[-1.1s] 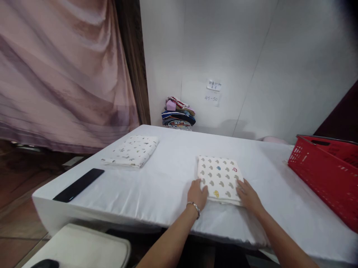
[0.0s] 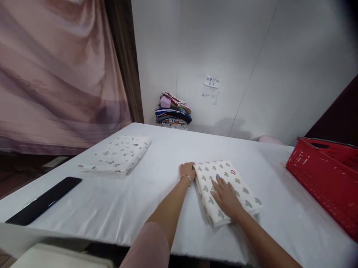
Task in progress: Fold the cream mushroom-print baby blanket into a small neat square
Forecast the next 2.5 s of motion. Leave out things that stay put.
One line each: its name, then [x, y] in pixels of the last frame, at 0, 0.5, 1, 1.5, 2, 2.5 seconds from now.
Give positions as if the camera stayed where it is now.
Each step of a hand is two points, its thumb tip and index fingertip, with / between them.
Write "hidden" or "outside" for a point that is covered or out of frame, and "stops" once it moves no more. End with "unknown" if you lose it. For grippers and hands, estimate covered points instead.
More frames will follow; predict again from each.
left hand: [194, 168]/[195, 164] [191, 166]/[193, 162] [210, 179]/[207, 171] [210, 180]/[208, 170] [210, 182]/[211, 176] [222, 219]/[220, 207]
right hand: [213, 193]/[212, 181] [213, 193]/[211, 181] [214, 190]/[212, 179] [217, 172]/[219, 165] [229, 183]/[223, 178] [242, 212]/[235, 203]

